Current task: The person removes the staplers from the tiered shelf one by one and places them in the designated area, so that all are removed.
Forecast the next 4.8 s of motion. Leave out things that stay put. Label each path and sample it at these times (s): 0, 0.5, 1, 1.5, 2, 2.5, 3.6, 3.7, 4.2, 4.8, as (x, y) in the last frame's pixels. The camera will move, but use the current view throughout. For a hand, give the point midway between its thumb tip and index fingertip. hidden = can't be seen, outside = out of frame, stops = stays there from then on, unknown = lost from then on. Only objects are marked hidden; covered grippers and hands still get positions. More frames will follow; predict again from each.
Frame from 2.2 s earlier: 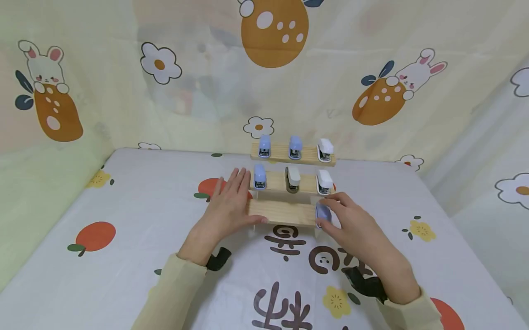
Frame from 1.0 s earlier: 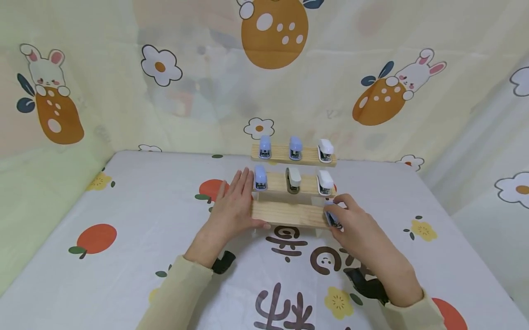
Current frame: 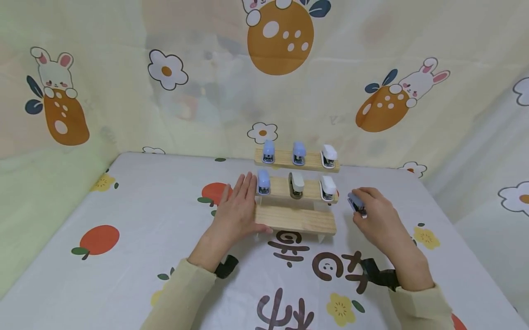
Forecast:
white mini stapler: (327, 188) (327, 188) (327, 188) (327, 188) (327, 188) (327, 188) (327, 188) (328, 189) (331, 189) (348, 190)
right hand: (359, 201) (360, 200) (359, 204) (358, 208) (358, 202) (356, 189) (329, 188) (330, 188) (334, 187) (349, 188)

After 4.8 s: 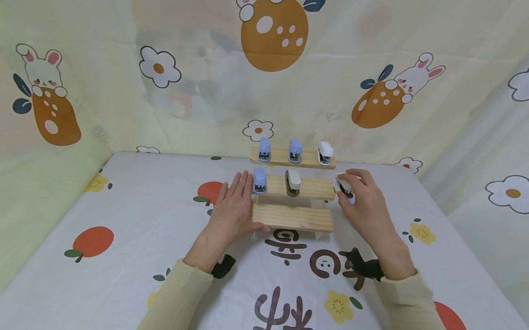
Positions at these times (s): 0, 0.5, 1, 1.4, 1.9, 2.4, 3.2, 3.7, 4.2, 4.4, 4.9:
white mini stapler: (345, 187) (361, 187) (370, 190) (376, 194) (378, 198) (377, 202) (375, 207) stops
right hand: (345, 186) (361, 186) (369, 187) (375, 191) (376, 196) (376, 200) (377, 204) (379, 204) (376, 189) (367, 184) (341, 180)

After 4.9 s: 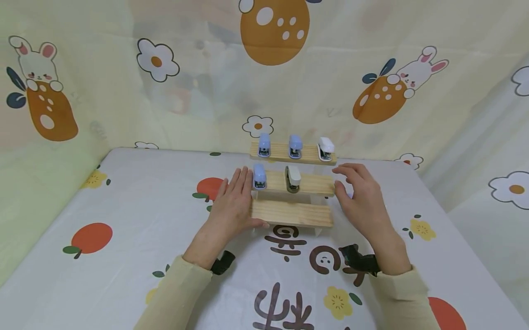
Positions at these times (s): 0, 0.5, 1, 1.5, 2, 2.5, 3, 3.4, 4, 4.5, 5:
olive and cream mini stapler: (293, 178) (293, 178) (292, 179) (293, 179) (293, 179) (298, 179) (304, 182) (314, 183) (329, 183) (348, 180) (365, 179)
right hand: (342, 177) (314, 174) (293, 179) (294, 180) (295, 180) (301, 177) (307, 180) (317, 180) (333, 181) (351, 182) (368, 180)

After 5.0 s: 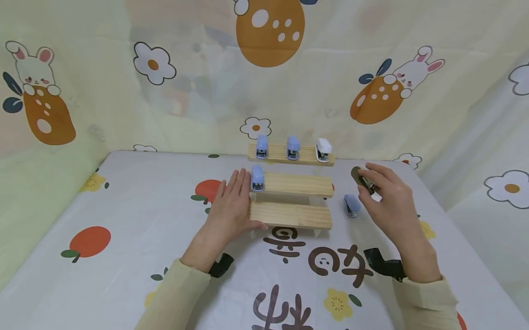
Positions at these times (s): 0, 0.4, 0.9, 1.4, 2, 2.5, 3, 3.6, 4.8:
olive and cream mini stapler: (363, 180) (372, 181) (382, 185) (394, 188) (401, 196) (403, 202) (403, 206) (398, 210) (395, 206)
right hand: (365, 180) (374, 181) (383, 184) (393, 187) (400, 195) (404, 201) (403, 204) (403, 205) (397, 191)

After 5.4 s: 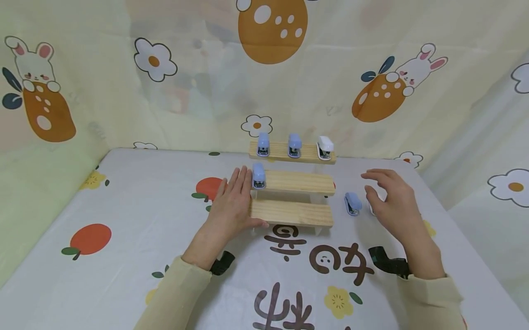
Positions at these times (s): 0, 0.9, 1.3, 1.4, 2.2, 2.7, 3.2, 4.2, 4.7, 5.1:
blue mini stapler: (259, 176) (259, 176) (259, 176) (259, 176) (260, 177) (266, 180) (270, 184) (299, 183) (314, 188) (329, 193)
right hand: (369, 182) (311, 182) (286, 180) (280, 180) (264, 180) (270, 181) (273, 181) (301, 180) (316, 184) (331, 190)

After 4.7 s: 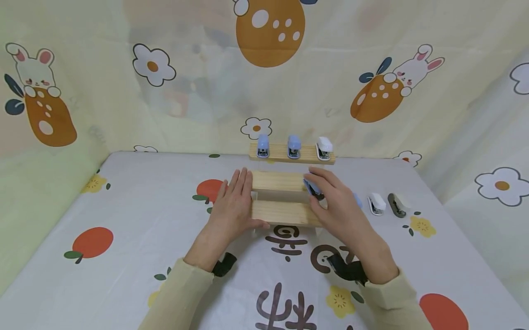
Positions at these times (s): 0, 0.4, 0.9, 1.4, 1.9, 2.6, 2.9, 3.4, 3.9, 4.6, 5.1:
blue mini stapler: (313, 189) (328, 194) (346, 199) (359, 208) (360, 218) (358, 223) (356, 225) stops
right hand: (315, 185) (330, 191) (346, 197) (357, 206) (357, 216) (355, 224) (356, 225) (357, 223) (362, 205) (350, 171) (337, 152)

